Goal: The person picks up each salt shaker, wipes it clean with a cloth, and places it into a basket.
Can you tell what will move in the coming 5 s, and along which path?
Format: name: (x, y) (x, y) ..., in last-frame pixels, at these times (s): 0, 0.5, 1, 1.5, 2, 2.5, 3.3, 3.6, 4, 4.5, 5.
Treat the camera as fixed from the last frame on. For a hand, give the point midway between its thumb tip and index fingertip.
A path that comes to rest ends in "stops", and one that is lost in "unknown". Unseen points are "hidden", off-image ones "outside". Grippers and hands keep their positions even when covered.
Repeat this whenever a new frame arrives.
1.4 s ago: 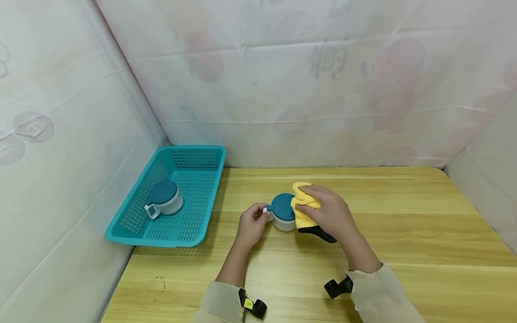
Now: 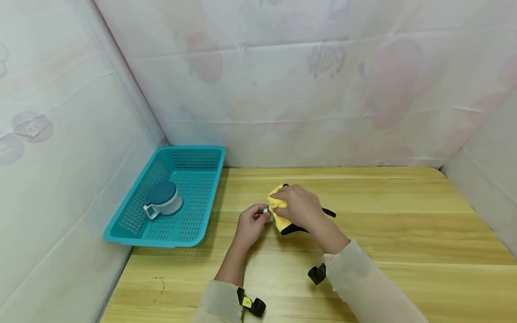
salt shaker with teal lid: hidden (279, 214) (283, 214) (281, 213) (283, 215) (282, 212) (281, 209) (283, 210) (286, 207) (285, 206) (284, 203)
yellow and black cloth: (283, 211) (290, 213) (300, 216) (297, 210) (284, 205) (287, 206) (289, 217) (301, 219) (311, 222) (305, 229) (291, 234)
right hand: (279, 206) (287, 207) (299, 207) (296, 201) (281, 197) (286, 198) (289, 217) (301, 215) (315, 206) (313, 208) (306, 214)

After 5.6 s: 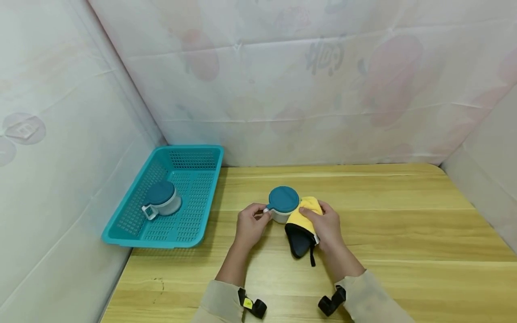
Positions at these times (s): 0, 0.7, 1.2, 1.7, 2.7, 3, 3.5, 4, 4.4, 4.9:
yellow and black cloth: (304, 226) (306, 220) (306, 226) (308, 229) (310, 227) (321, 225) (339, 214) (353, 219) stops
left hand: (279, 212) (277, 210) (276, 209) (276, 208) (276, 210) (276, 211) (276, 211) (276, 211) (273, 210) (268, 201)
right hand: (315, 204) (313, 199) (313, 204) (311, 207) (315, 205) (323, 204) (341, 201) (354, 209) stops

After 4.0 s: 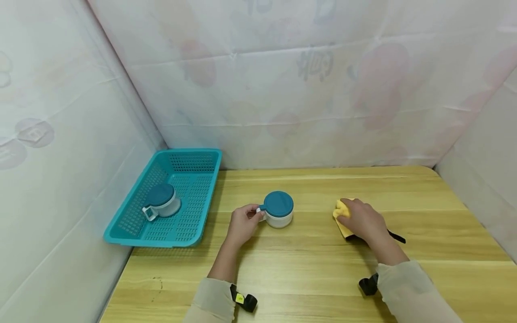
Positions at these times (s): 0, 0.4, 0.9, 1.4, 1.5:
salt shaker with teal lid: (278, 209) (276, 209) (272, 199) (252, 183) (242, 179)
left hand: (272, 212) (269, 211) (264, 203) (241, 186) (231, 183)

